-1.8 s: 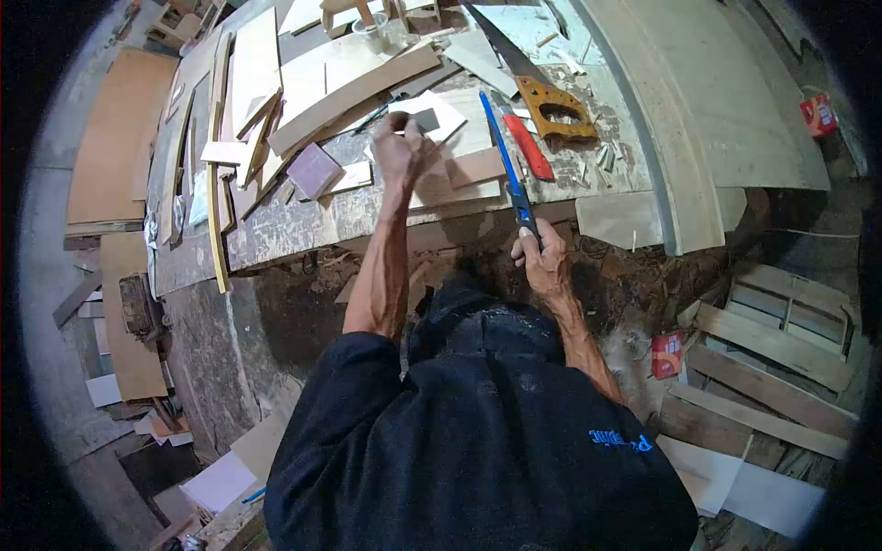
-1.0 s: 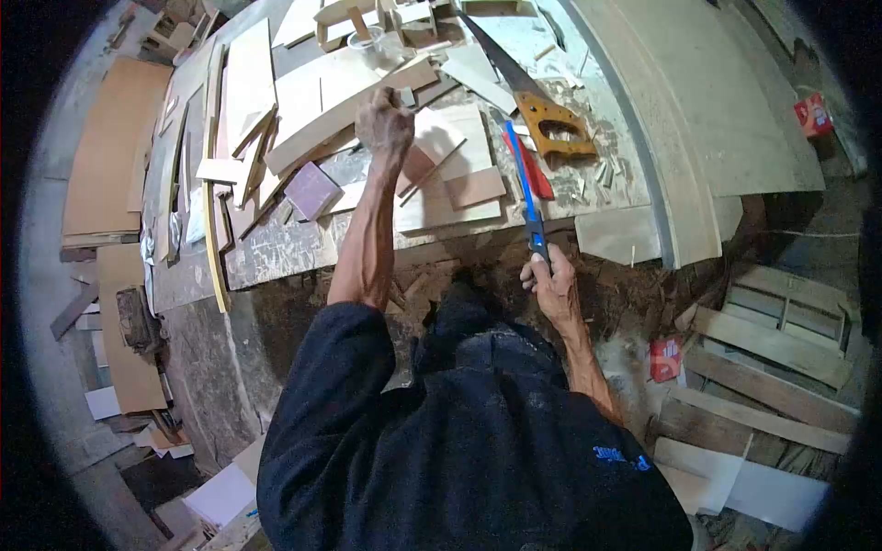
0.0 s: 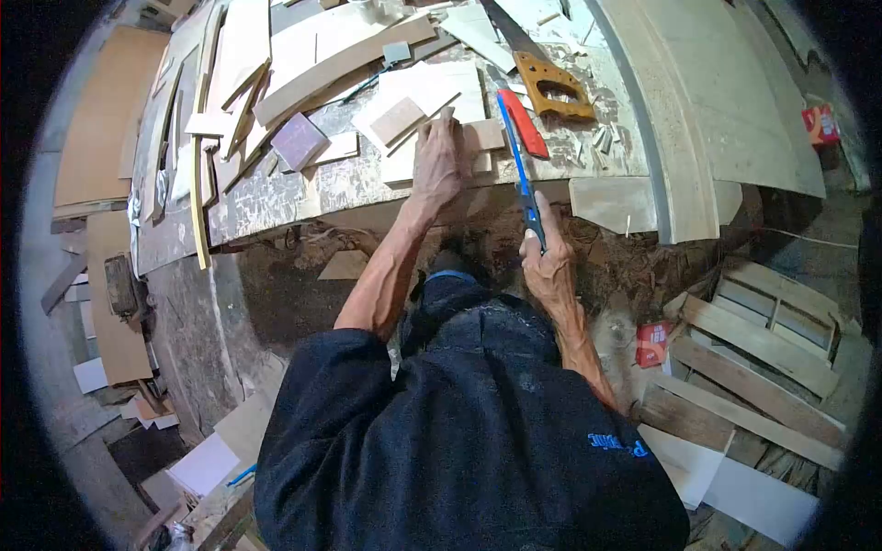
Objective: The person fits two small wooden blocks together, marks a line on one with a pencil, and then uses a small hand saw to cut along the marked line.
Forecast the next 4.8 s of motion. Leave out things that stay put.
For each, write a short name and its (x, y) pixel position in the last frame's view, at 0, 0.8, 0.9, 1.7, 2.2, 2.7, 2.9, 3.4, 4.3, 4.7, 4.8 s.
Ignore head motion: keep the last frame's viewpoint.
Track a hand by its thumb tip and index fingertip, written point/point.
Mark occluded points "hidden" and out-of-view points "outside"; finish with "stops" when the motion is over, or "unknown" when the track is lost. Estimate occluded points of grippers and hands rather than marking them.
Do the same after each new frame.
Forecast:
small blue hand saw: (522, 176) (504, 167) (504, 161) (497, 160) stops
left hand: (470, 152)/(451, 109) (479, 136)/(472, 114) (479, 134)/(471, 114) (482, 132)/(471, 116) (478, 137)/(474, 118) (482, 126)/(475, 120) stops
right hand: (536, 234)/(542, 193) (517, 231)/(523, 191) (514, 226)/(525, 185) (509, 229)/(516, 184) (511, 231)/(519, 186) (512, 231)/(520, 186) (511, 235)/(517, 189) (505, 232)/(511, 186) stops

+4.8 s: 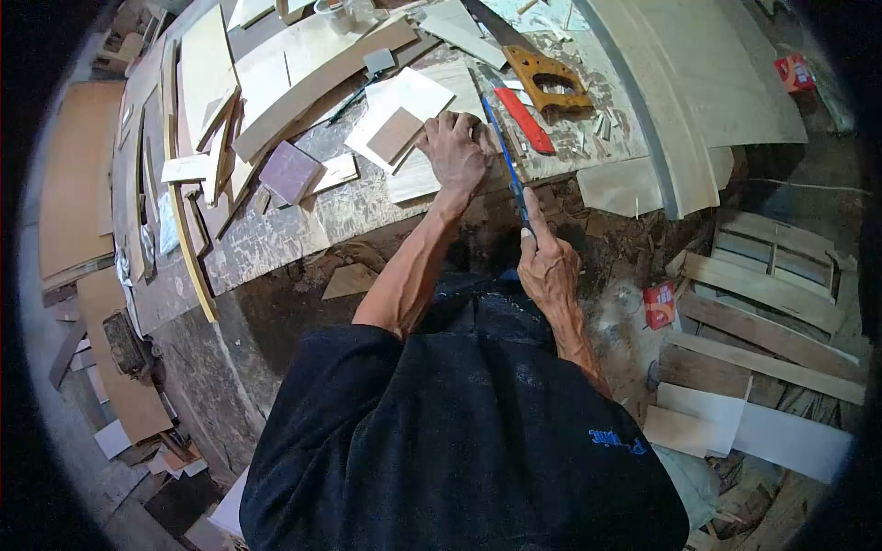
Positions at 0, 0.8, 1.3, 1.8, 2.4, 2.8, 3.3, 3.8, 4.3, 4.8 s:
left hand: (481, 130)/(476, 123) (485, 127)/(475, 125) (484, 130)/(477, 125) (483, 132)/(476, 124) (485, 128)/(475, 126) (487, 126)/(473, 122) (491, 142)/(480, 124) (475, 160)/(484, 135) (486, 165)/(487, 133) (491, 161)/(492, 140)

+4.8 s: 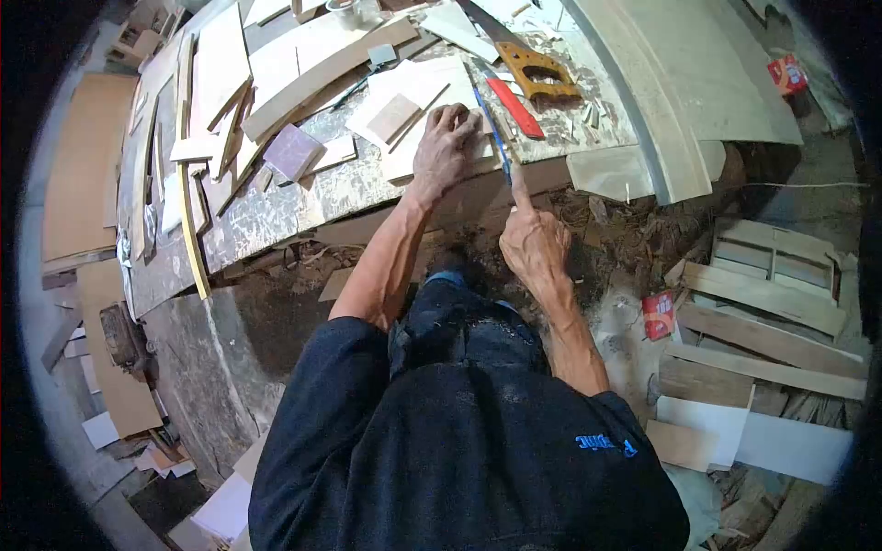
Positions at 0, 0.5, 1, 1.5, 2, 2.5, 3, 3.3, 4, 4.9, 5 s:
small blue hand saw: (500, 150) (495, 135) (491, 130) (491, 132) (493, 139) (493, 133) (490, 125) (490, 127) (489, 128) (488, 128) (494, 143)
right hand: (517, 219)/(522, 165) (512, 207)/(515, 155) (507, 201)/(513, 146) (508, 198)/(513, 144) (508, 206)/(516, 155) (508, 198)/(515, 147) (504, 181)/(507, 129) (507, 186)/(511, 137) (509, 189)/(512, 141) (506, 181)/(509, 134) (511, 203)/(514, 155)

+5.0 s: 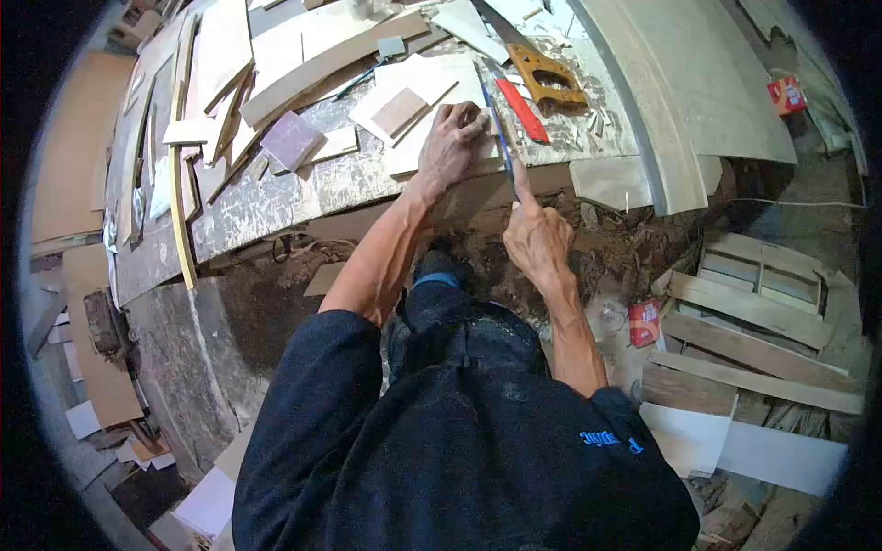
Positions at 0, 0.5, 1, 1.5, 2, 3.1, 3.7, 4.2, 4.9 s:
small blue hand saw: (503, 145) (503, 141) (502, 130) (507, 147) (498, 129) (499, 122) (506, 141) (502, 125) (501, 125)
right hand: (517, 206)/(523, 158) (518, 200)/(525, 152) (516, 192)/(522, 142) (523, 212)/(527, 160) (511, 186)/(517, 136) (515, 190)/(520, 141) (521, 225)/(525, 168) (514, 192)/(522, 143) (514, 193)/(524, 145)

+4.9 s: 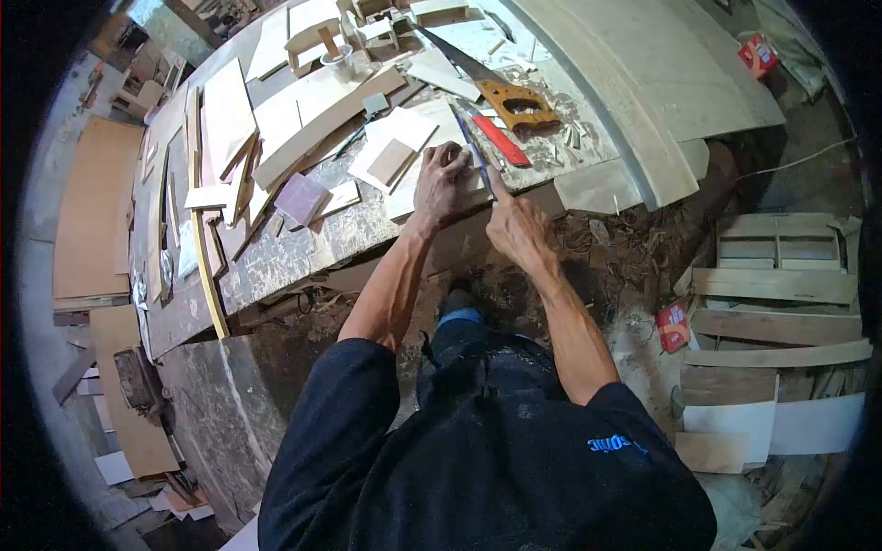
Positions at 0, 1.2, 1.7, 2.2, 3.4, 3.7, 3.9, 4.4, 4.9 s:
small blue hand saw: (477, 157) (481, 168) (481, 165) (479, 167) (485, 181) (484, 179) (480, 165) (484, 183) (482, 172)
right hand: (500, 216)/(501, 171) (502, 230)/(503, 179) (505, 222)/(503, 176) (503, 223)/(501, 175) (509, 247)/(510, 201) (508, 243)/(506, 196) (502, 217)/(497, 173) (507, 245)/(506, 201) (507, 230)/(503, 185)

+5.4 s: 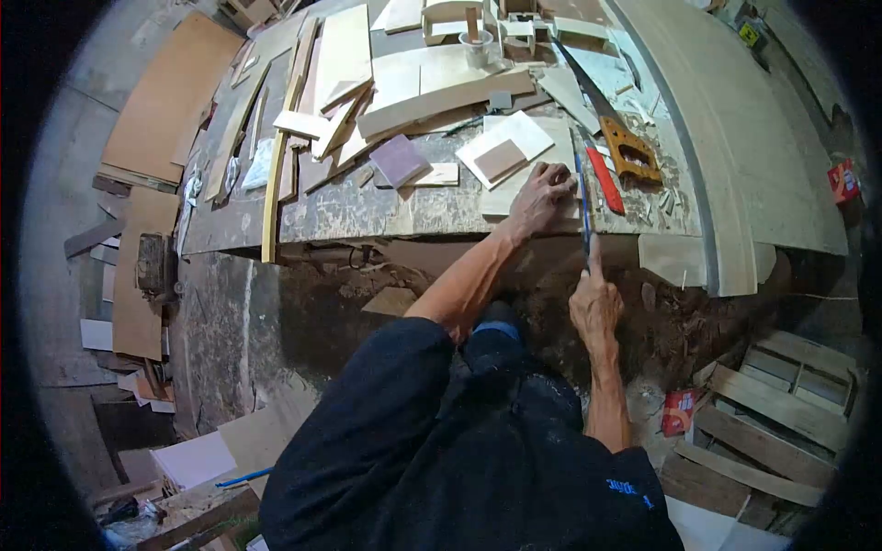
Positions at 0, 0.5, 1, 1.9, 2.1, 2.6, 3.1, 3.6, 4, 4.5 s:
small blue hand saw: (584, 208) (585, 212) (586, 207) (588, 207) (602, 213) (592, 230) (589, 236) (586, 214) stops
right hand: (585, 277)/(598, 236) (584, 276)/(601, 236) (585, 275)/(601, 231) (585, 273)/(605, 231) (597, 272)/(612, 234) (590, 287)/(602, 251) (586, 297)/(602, 259) (581, 278)/(600, 238) stops

